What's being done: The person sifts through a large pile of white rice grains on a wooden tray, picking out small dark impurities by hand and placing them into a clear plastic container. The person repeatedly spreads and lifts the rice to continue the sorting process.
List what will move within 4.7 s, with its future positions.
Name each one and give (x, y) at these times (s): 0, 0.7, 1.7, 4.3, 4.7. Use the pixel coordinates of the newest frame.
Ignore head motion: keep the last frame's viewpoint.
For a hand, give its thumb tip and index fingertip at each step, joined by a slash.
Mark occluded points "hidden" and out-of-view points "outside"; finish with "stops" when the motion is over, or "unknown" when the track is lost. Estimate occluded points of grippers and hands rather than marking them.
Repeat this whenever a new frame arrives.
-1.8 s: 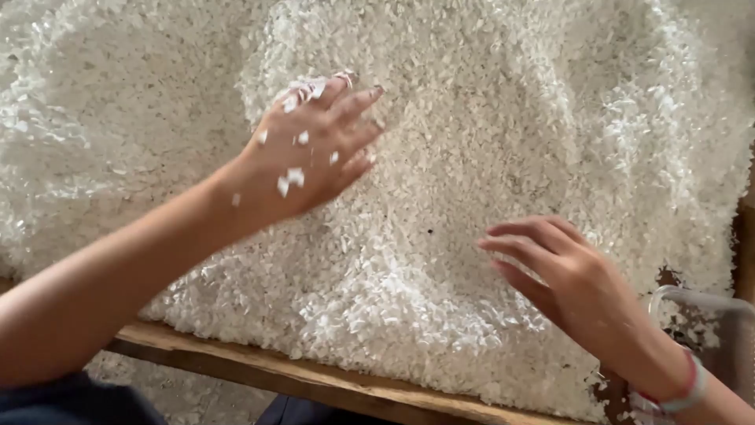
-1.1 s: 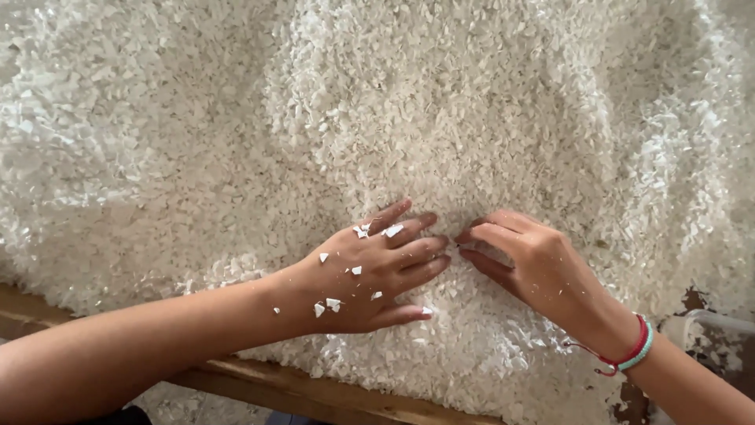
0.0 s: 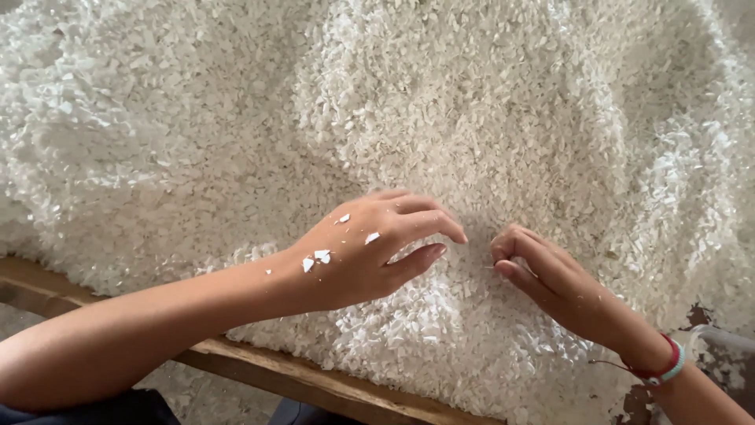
left hand: (439, 250)/(458, 243) (445, 276)/(459, 273) (484, 310)/(488, 318) unknown
right hand: (502, 267)/(501, 275) (509, 271)/(514, 297) (490, 301)/(455, 287) outside outside

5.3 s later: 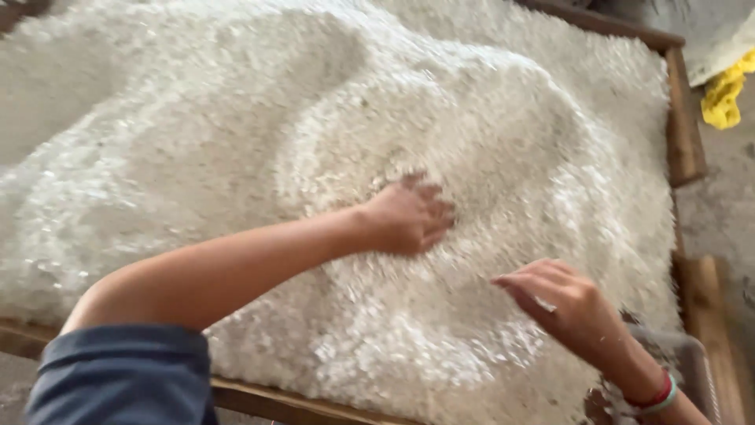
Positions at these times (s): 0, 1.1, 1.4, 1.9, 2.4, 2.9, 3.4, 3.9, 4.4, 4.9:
pile of white rice grains: (366, 183) (360, 186) (350, 190) (269, 195) stops
left hand: (449, 239)/(459, 223) (355, 131)/(363, 127) (283, 138)/(301, 119) (232, 199)/(213, 201) (270, 271)/(297, 235) (274, 266)/(293, 230) (273, 268)/(289, 230) (259, 249)/(276, 235) (254, 246)/(271, 240) (256, 243)/(271, 240)
right hand: (511, 295)/(499, 284) (437, 174)/(431, 136) (466, 206)/(459, 173) (409, 246)/(382, 206) (309, 247)/(303, 222) (304, 231)/(302, 218) (309, 233)/(308, 223) (331, 250)/(333, 250) (321, 241)/(323, 257) (341, 251)/(344, 247)

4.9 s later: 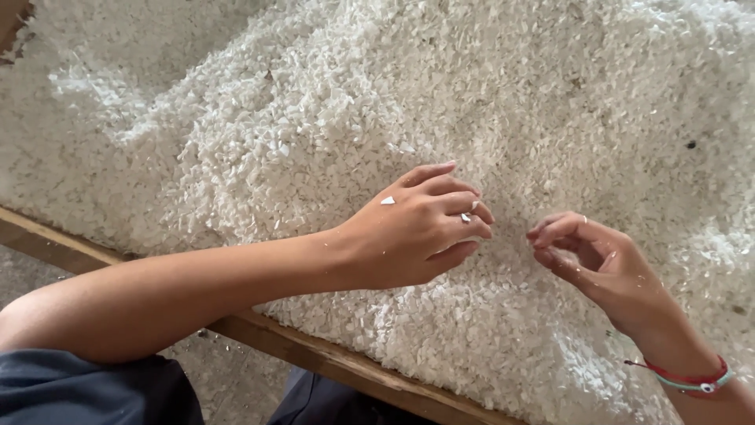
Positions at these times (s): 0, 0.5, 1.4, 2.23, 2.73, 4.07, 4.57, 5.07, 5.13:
pile of white rice grains: (413, 159) (413, 159) (413, 159) (413, 159) (413, 159) (413, 159) (477, 131) (450, 110) (451, 116)
small dark impurity: (691, 144) (691, 144) (694, 150) (698, 195) outside hidden hidden hidden hidden
left hand: (478, 248)/(488, 243) (496, 225)/(509, 229) (697, 161)/(702, 156) (702, 202)/(698, 195) outside (608, 272)/(613, 215) (551, 184)/(589, 138) (539, 18)/(555, 4) (518, 2)/outside
right hand: (541, 258)/(540, 252) (669, 339)/(675, 334) outside outside outside outside (625, 237)/(628, 191) (588, 37)/outside (601, 39)/(612, 7)

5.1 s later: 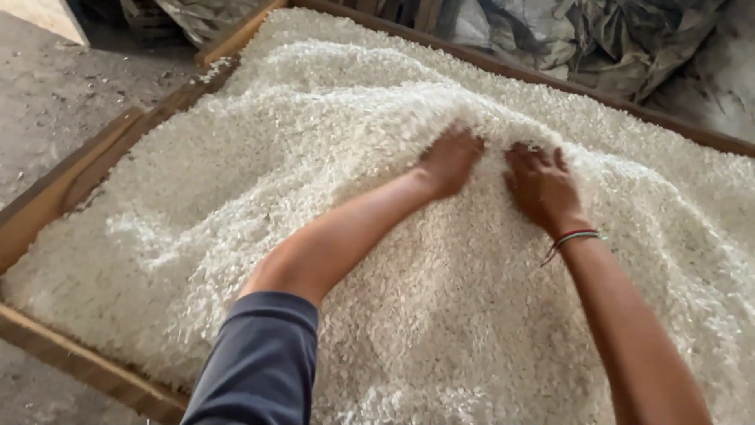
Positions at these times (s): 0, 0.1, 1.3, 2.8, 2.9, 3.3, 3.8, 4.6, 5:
pile of white rice grains: (413, 230) (415, 234) (415, 263) (434, 231) (431, 231) (428, 232) (429, 217) (445, 211) (425, 218)
left hand: (470, 164)/(481, 155) (455, 155)/(465, 147) (519, 197)/(524, 185) (468, 192)/(479, 166) (455, 184)/(462, 160) (365, 217)/(385, 195) (388, 124)/(390, 123) (473, 200)/(480, 197) (459, 336)/(483, 299)
right hand: (505, 177)/(507, 151) (516, 177)/(520, 156) (506, 173)/(509, 161) (498, 209)/(511, 168) (512, 216)/(524, 176) (559, 324)/(547, 282) (601, 174)/(593, 162) (481, 250)/(483, 241) (453, 360)/(450, 308)

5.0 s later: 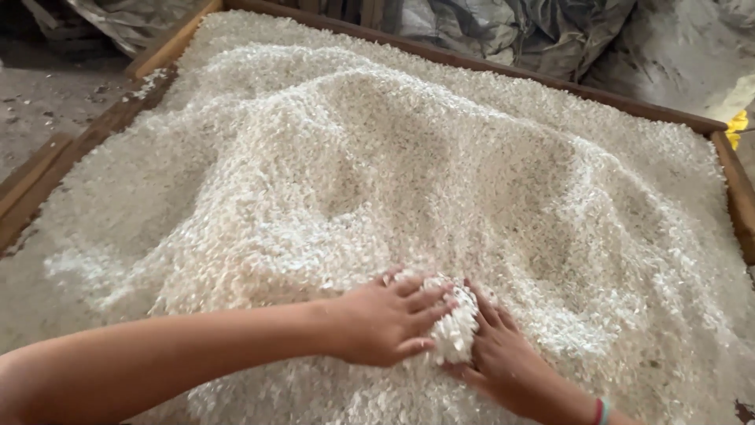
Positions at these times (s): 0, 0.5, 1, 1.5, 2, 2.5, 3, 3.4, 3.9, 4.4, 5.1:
pile of white rice grains: (395, 224) (393, 237) (393, 224) (396, 207) (417, 213) (416, 214) (382, 201) (370, 213) (369, 210) (374, 210) (377, 219)
left hand: (441, 346)/(460, 302) (379, 274)/(391, 235) (359, 73)/(358, 74) (454, 96)/(451, 105) (439, 215)/(433, 195) (406, 278)/(415, 251) (411, 227)/(421, 203) (381, 147)/(387, 128) (301, 138)/(310, 114) (253, 188)/(257, 177) (374, 191)/(378, 161)
right hand: (437, 365)/(429, 313) (550, 330)/(506, 312) (607, 149)/(604, 143) (483, 117)/(482, 121) (450, 273)/(447, 229) (484, 335)/(470, 278) (418, 256)/(410, 220) (447, 181)/(443, 158) (498, 239)/(491, 213) (521, 302)/(511, 276) (459, 221)/(462, 197)

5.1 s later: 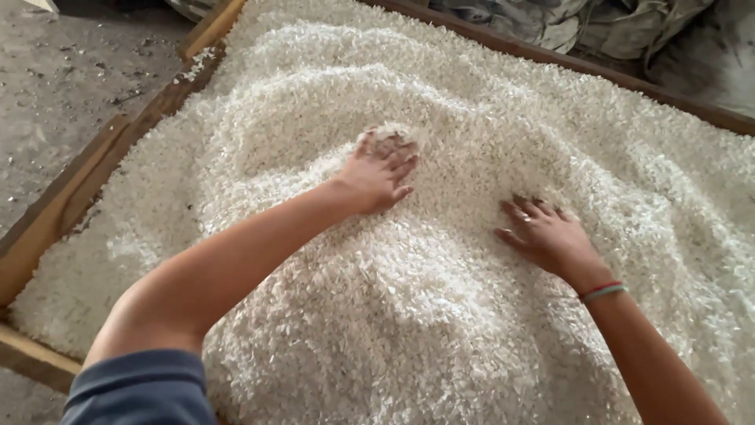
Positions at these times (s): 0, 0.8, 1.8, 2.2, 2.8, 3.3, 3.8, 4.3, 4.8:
pile of white rice grains: (413, 218) (391, 215) (353, 206) stops
left hand: (414, 192)/(420, 160) (376, 176)/(389, 164) (376, 245)/(385, 220) (374, 247)/(383, 221) (375, 245)/(382, 220) (401, 223)/(437, 215) (528, 341)/(601, 382) (579, 397)/outside (586, 412)/outside
right hand: (496, 230)/(503, 204) (499, 243)/(485, 211) (396, 209)/(396, 198) (388, 213)/(385, 201) (398, 203)/(399, 201) (463, 249)/(463, 238) (584, 409)/(574, 406) outside outside

